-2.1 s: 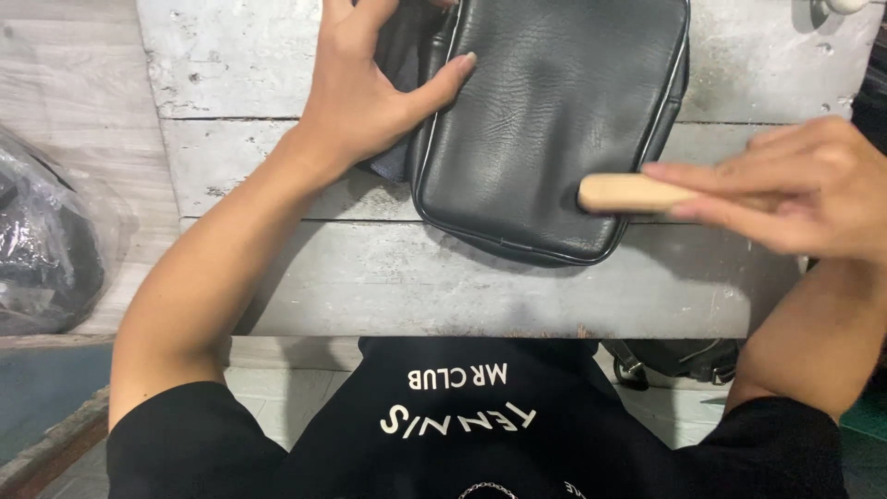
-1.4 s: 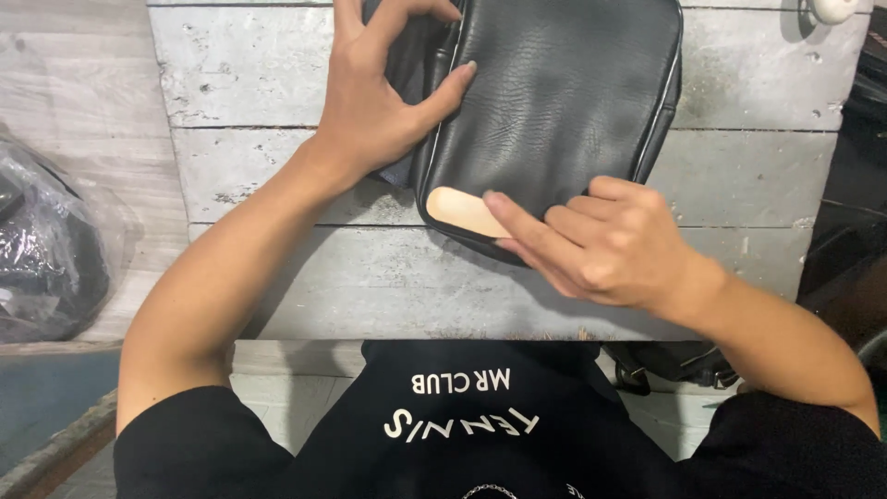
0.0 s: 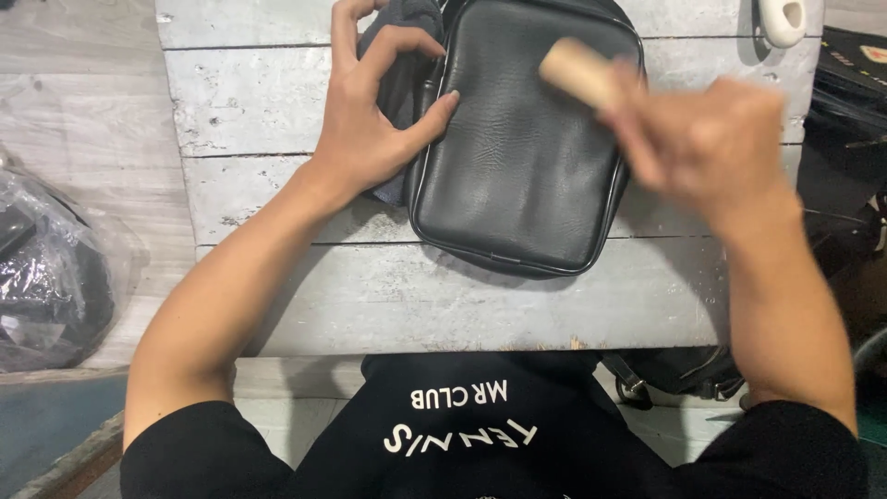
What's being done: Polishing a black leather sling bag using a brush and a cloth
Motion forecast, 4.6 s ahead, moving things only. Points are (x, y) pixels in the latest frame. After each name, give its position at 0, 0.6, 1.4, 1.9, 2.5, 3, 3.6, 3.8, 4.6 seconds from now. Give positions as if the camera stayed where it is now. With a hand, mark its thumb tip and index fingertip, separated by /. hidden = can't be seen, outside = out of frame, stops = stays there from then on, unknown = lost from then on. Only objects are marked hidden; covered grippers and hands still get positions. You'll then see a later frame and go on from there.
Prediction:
wooden-handled brush: (601, 87) (512, 214) (572, 138) (616, 64) (634, 44) (684, 42) (638, 54) (635, 54) (563, 114)
dark grey cloth: (402, 80) (404, 89) (462, 148) (460, 58) (523, 191) (537, 124) (425, 168) (386, 114) (412, 77)
black leather sling bag: (527, 133) (524, 135) (534, 135) (519, 147) (519, 141) (524, 141) (520, 150) (513, 150) (499, 168)
left hand: (450, 97)/(434, 58) (431, 76)/(433, 60) (453, 163)/(478, 122) (540, 127)/(556, 106) (570, 260)/(593, 230) (607, 178)/(626, 146) (492, 247)/(505, 208) (471, 174)/(467, 155) (456, 63)/(457, 22)
right hand: (610, 102)/(613, 63) (536, 219)/(512, 187) (600, 155)/(593, 125) (620, 97)/(635, 51) (638, 90)/(653, 41) (693, 67)/(698, 34) (645, 77)/(663, 45) (641, 75)/(650, 48) (582, 126)/(584, 93)

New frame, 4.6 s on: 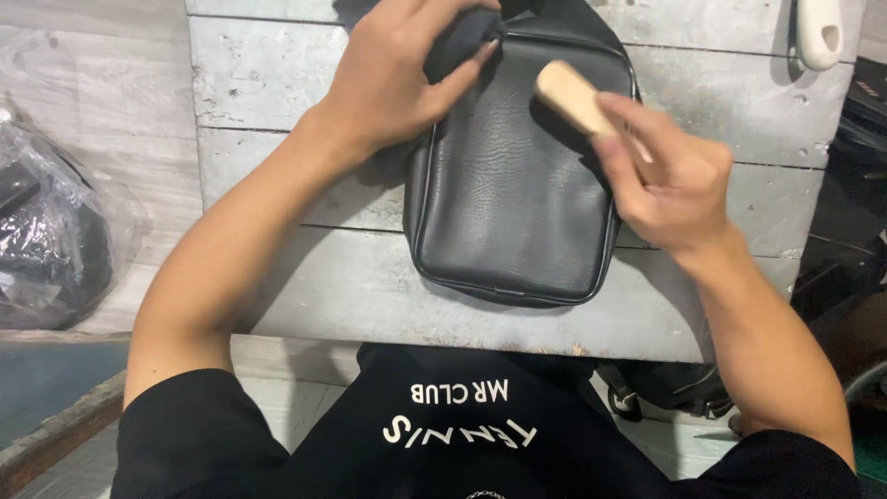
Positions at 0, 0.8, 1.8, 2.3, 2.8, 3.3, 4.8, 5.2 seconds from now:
wooden-handled brush: (590, 115) (520, 99) (529, 200) (577, 133) (514, 251) (566, 171) (512, 263) (587, 79)
dark grey cloth: (441, 62) (421, 53) (423, 56) (424, 53) (427, 51) (426, 48) (426, 47) (444, 120)
black leather sling bag: (521, 164) (498, 167) (517, 166) stops
left hand: (487, 51)/(493, 9) (469, 36)/(467, 5) (473, 36)/(476, 4) (471, 35)/(473, 2) (473, 35)/(467, 8) (472, 35)/(473, 3) (473, 37)/(473, 1) (510, 221)/(543, 198)
right hand: (608, 129)/(614, 95) (523, 136)/(509, 84) (558, 213)/(531, 168) (582, 178)/(553, 133) (554, 238)/(514, 223) (591, 190)/(564, 158) (549, 248)/(507, 225) (599, 101)/(595, 54)

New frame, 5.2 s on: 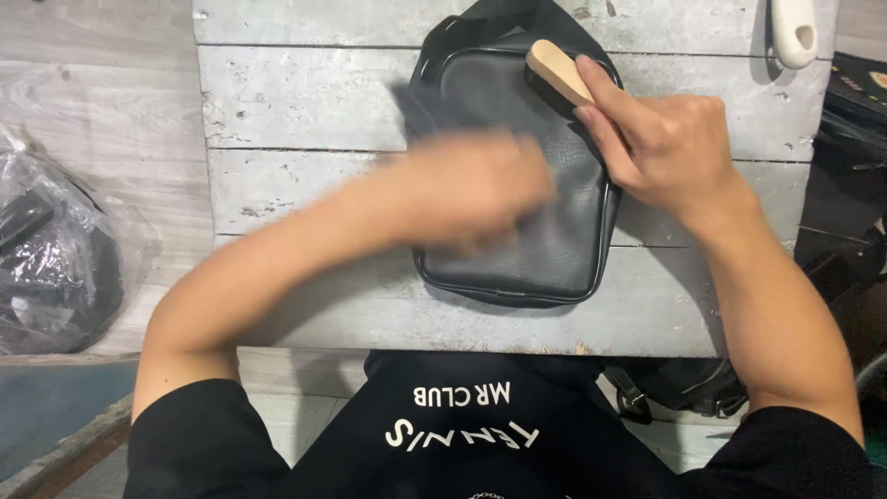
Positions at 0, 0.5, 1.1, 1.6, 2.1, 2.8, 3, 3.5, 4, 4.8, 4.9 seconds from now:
wooden-handled brush: (578, 89) (581, 87) (576, 89) (576, 85) (574, 88) (568, 87) (569, 88) (565, 88) (605, 61) stops
dark grey cloth: (443, 132) (484, 182) (425, 116) (430, 162) (373, 97) (496, 189) (503, 189) (497, 182) (431, 110) (439, 108) (450, 79)
left hand: (510, 225)/(540, 202) (511, 259)/(536, 231) (487, 170)/(488, 166) (440, 177)/(446, 157) (409, 127)/(439, 109) (564, 246)/(568, 253) (570, 256)/(574, 263) (569, 238)/(561, 247) (471, 173)/(466, 184) (497, 174)/(494, 178) (501, 127)/(499, 132)
right hand: (591, 108)/(584, 65) (594, 107)/(587, 63) (591, 110)/(585, 66) (593, 109)/(586, 63) (589, 110)/(584, 64) (586, 112)/(578, 64) (588, 111)/(580, 64) (584, 111)/(577, 63) (612, 85)/(616, 43) stops

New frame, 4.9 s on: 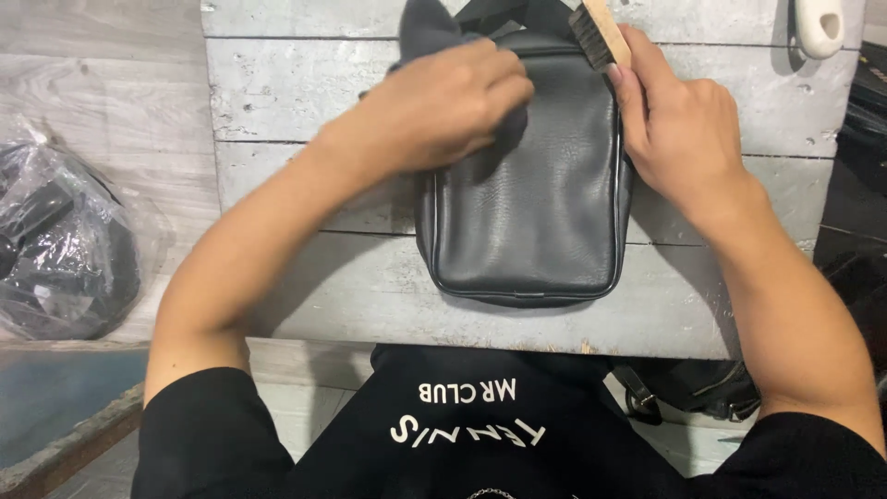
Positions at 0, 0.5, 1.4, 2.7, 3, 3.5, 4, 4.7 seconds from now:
wooden-handled brush: (611, 44) (606, 50) (533, 114) (549, 165) (540, 220) (582, 115) (512, 248) (575, 90)
dark grey cloth: (450, 69) (497, 63) (386, 95) (388, 86) (389, 84) (389, 80) (376, 58) (512, 210)
black leather sling bag: (524, 172) (522, 176) (521, 181) (526, 181) (524, 179) (520, 175) (492, 149) (492, 156)
left hand: (503, 118)/(501, 123) (579, 144)/(584, 144) (434, 82)/(435, 52) (461, 79)/(447, 43) (458, 75)/(445, 44) (454, 71)/(447, 40) (436, 45)/(426, 21) (531, 273)/(553, 278)
right hand: (618, 75)/(621, 29) (614, 77)/(619, 31) (545, 140)/(542, 92) (565, 194)/(540, 159) (574, 227)/(542, 189) (598, 149)/(577, 106) (549, 239)/(514, 221) (591, 112)/(583, 63)

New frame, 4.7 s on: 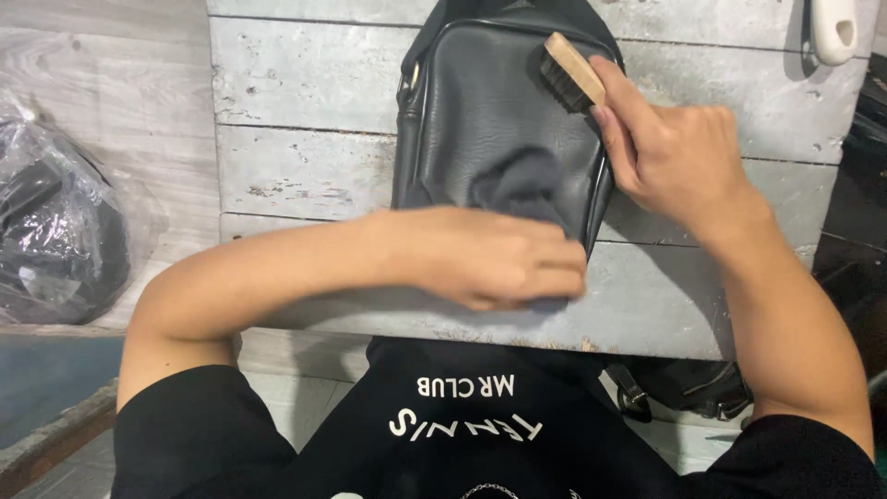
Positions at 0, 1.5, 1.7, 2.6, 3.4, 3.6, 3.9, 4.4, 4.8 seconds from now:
wooden-handled brush: (589, 87) (611, 64) stops
dark grey cloth: (524, 208) (416, 113) (428, 180) (423, 176) (454, 172) (510, 167) (529, 153) (545, 132) (353, 70)
black leather sling bag: (504, 152) (506, 152) (506, 159) (502, 159) (508, 172) (514, 180) stops
left hand: (542, 272)/(564, 277) (433, 164)/(455, 184) (445, 236)/(473, 238) (458, 253)/(470, 251) (469, 242)/(478, 255) (528, 243)/(535, 258) (539, 273)/(565, 241) (568, 199)/(576, 205) (385, 63)/(413, 55)
right hand: (605, 111)/(599, 60) (618, 102)/(632, 50) (618, 99)/(631, 51) (614, 101)/(631, 49) (609, 102)/(627, 55) (607, 102)/(622, 51) (610, 104)/(622, 56) (608, 104)/(621, 57) (614, 101)/(624, 49)

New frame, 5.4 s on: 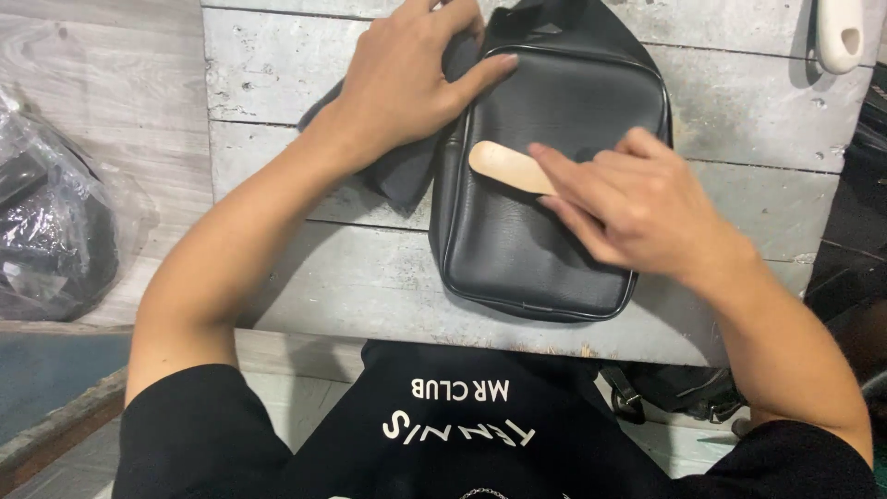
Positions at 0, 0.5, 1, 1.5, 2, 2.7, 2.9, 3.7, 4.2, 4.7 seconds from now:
wooden-handled brush: (531, 176) (549, 135) (558, 142) (527, 261) (539, 207) (519, 279) (525, 219) (513, 189) (568, 90) (551, 185)
left hand: (506, 62)/(467, 51) (502, 54)/(474, 47) (497, 51)/(474, 43) (494, 52)/(474, 42) (491, 56)/(475, 36) (490, 55)/(476, 34) (490, 56)/(474, 35) (477, 50)/(473, 41) (481, 55)/(475, 42) (486, 54)/(475, 40)
right hand: (553, 184)/(538, 144) (566, 161)/(551, 128) (574, 173)/(562, 126) (564, 264)/(532, 222) (574, 211)/(551, 172) (553, 274)/(515, 240) (548, 244)/(525, 205) (536, 193)/(518, 147) (572, 129)/(571, 81) (580, 189)/(558, 142)

